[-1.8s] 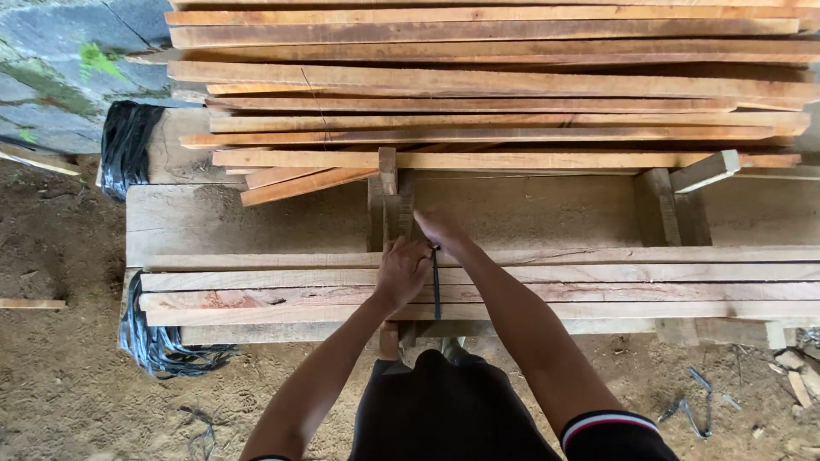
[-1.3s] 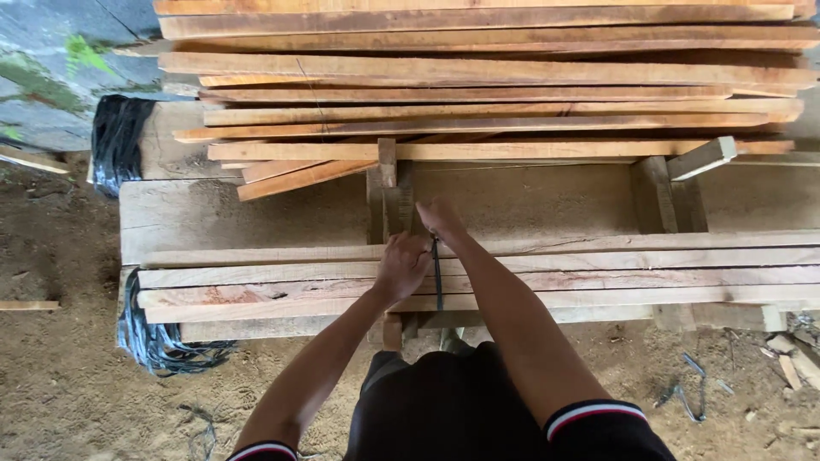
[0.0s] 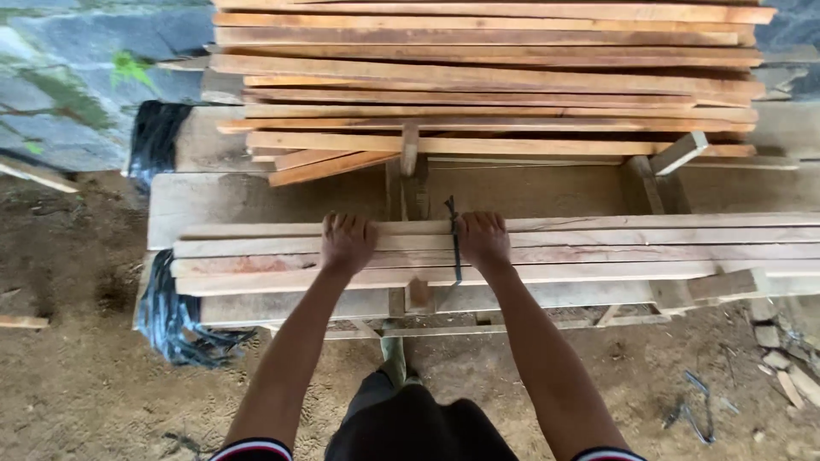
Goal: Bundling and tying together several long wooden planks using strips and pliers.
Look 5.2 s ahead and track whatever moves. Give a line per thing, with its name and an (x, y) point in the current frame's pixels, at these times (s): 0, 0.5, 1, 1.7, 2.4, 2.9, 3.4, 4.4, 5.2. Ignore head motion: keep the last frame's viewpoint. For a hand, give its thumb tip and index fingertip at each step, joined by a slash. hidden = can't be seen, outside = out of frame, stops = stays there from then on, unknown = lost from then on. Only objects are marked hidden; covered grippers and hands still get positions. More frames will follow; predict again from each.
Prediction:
bundle of pale wooden planks: (532, 250) (521, 236) (521, 245) stops
black plastic tying strip: hidden hidden hidden hidden hidden (216, 273) (185, 272) (519, 284) (575, 232)
left hand: (374, 223)/(366, 227) (370, 272)/(362, 234) (308, 270)/(307, 239) (277, 286)/(285, 262) (205, 270)/(200, 271) (213, 280)/(214, 265) (181, 265)/(199, 256) (438, 255)/(452, 251) (540, 207)/(546, 218)
right hand: (454, 219)/(459, 221) (457, 245)/(469, 219) (406, 243)/(424, 222) (347, 250)/(368, 212) (344, 251)/(370, 215) (344, 251)/(369, 213) (345, 249)/(368, 208) (580, 310)/(572, 308) (570, 235)/(564, 211)

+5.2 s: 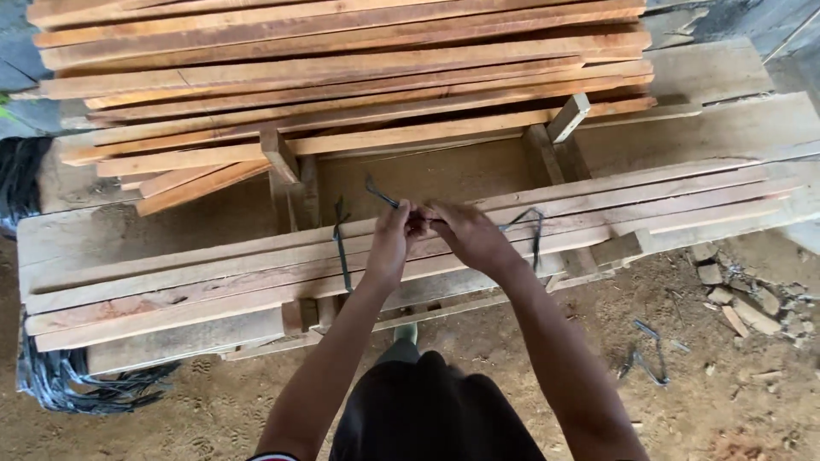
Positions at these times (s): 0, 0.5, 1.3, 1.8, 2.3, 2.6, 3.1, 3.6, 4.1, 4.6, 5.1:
black plastic tying strip: (442, 222) (447, 198) (531, 198) (526, 195) (523, 230) (522, 236) (522, 237) (534, 231) (535, 212) (550, 226) (546, 204)
left hand: (404, 199)/(415, 209) (382, 189)/(392, 200) (479, 271)/(467, 210) (477, 264)/(480, 217) (459, 290)/(476, 265) (489, 261)/(482, 255) (488, 262)/(491, 248) (497, 268)/(507, 254) (500, 275)/(513, 263) (499, 274)/(507, 266) (545, 224)/(546, 218)
right hand: (433, 226)/(424, 201) (486, 197)/(487, 204) (501, 176)/(501, 186) (502, 179)/(495, 178) (499, 184)/(492, 176) (497, 187)/(493, 188) (497, 189)/(503, 194) (508, 172)/(518, 175) (549, 220)/(548, 237) (578, 229)/(565, 224) (562, 187)/(567, 197)

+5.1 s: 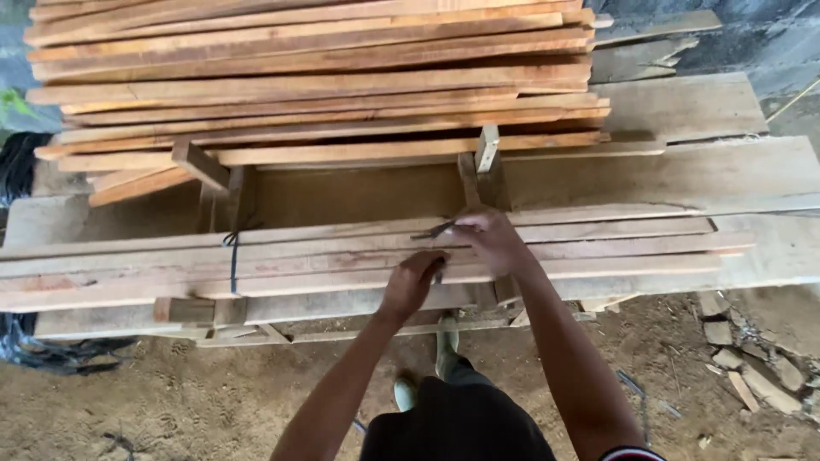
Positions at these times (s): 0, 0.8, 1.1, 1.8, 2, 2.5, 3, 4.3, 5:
black plastic tying strip: (442, 243) (428, 239) (432, 239) (428, 239) (426, 248) (421, 250) (423, 233) (427, 234) (426, 240)
left hand: (444, 263)/(448, 257) (430, 203)/(427, 223) (422, 204)/(428, 208) (421, 199)/(419, 223) (415, 205)/(423, 220) (427, 218)/(427, 203) (440, 200)/(429, 230) (439, 207)/(430, 217) (426, 222)/(435, 224)
right hand: (453, 228)/(459, 238) (439, 205)/(437, 201) (450, 206)/(445, 203) (439, 216)/(434, 212) (445, 204)/(440, 215) (462, 200)/(453, 183) (448, 224)/(437, 207) (450, 203)/(451, 201) (457, 200)/(459, 198)

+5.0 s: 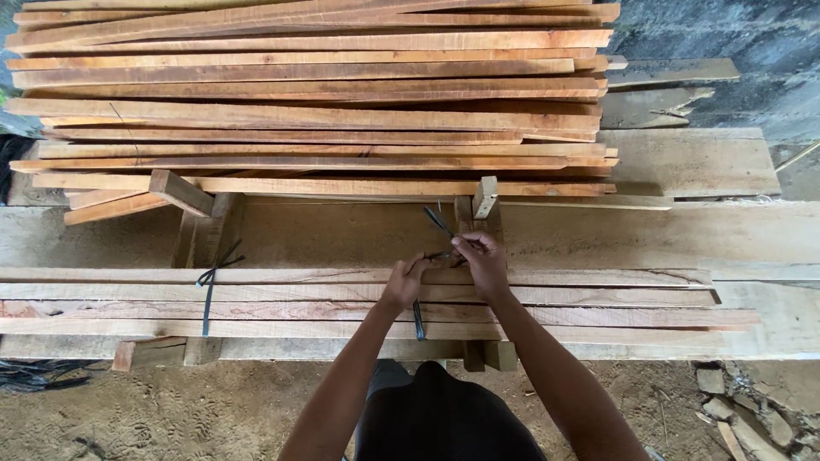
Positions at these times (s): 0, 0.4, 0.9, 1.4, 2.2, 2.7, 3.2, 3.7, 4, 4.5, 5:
left hand: (422, 260)/(432, 261) (429, 254)/(431, 256) (430, 252)/(427, 252) (435, 262)/(434, 261) (434, 264)/(435, 263) (433, 255)/(430, 257) (441, 266)/(438, 260) (441, 260)/(435, 271) (437, 264)/(435, 271) (438, 254)/(439, 275) (440, 250)/(433, 267)
right hand: (455, 240)/(458, 237) (442, 252)/(447, 244) (445, 254)/(437, 247) (445, 256)/(447, 247) (450, 241)/(452, 241) (437, 260)/(435, 253) (441, 241)/(444, 242) (450, 267)/(455, 272) (451, 260)/(450, 263) (458, 258)/(449, 252) (454, 267)/(437, 256)

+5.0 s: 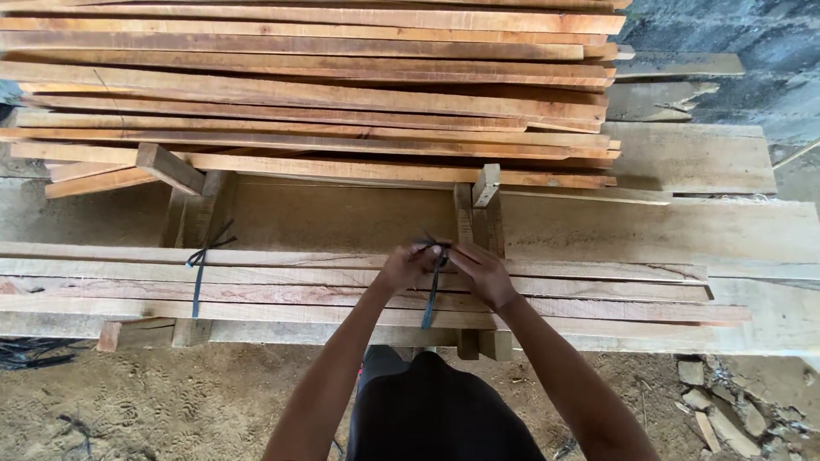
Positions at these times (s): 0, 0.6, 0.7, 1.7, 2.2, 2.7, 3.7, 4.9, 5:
left hand: (445, 241)/(437, 258) (436, 242)/(432, 264) (436, 247)/(438, 257) (434, 250)/(430, 250) (429, 246)/(429, 245) (437, 254)/(412, 265) (434, 239)/(415, 233) (408, 249)/(412, 247) (412, 240)/(411, 241)
right hand: (458, 259)/(441, 247) (453, 226)/(452, 235) (449, 222)/(453, 233) (444, 242)/(451, 249) (440, 243)/(438, 240) (443, 230)/(453, 242) (447, 229)/(461, 242) (452, 231)/(467, 248) (451, 232)/(471, 250)

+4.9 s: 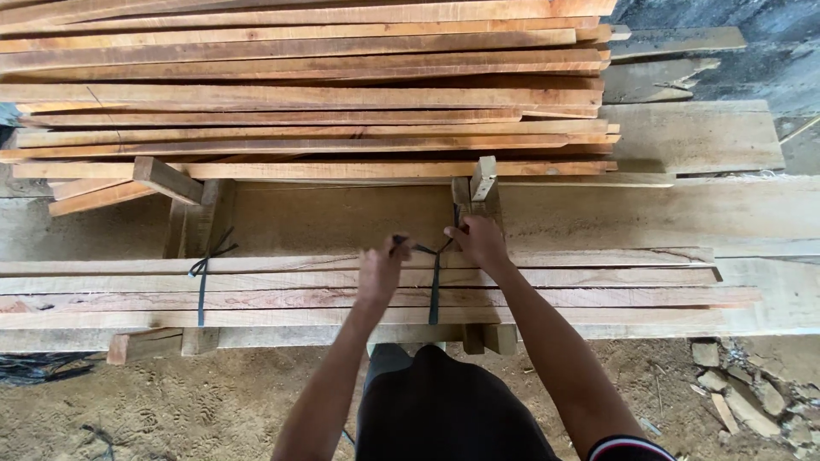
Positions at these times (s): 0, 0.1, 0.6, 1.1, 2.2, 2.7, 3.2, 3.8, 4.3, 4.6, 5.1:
left hand: (406, 244)/(410, 242) (410, 236)/(409, 236) (424, 223)/(418, 221) (407, 239)/(385, 218) (427, 264)/(419, 270) (423, 246)/(426, 243) (435, 238)/(431, 229) (451, 235)/(444, 235) (436, 239)/(436, 254) (440, 243)/(442, 259) (430, 228)/(440, 244)
right hand: (450, 224)/(466, 239) (448, 224)/(469, 241) (445, 240)/(437, 235) (456, 257)/(442, 239) (448, 229)/(437, 216) (453, 211)/(454, 201) (440, 225)/(443, 216) (440, 219)/(441, 221) (451, 248)/(455, 246) (461, 255)/(460, 254) (447, 244)/(438, 234)

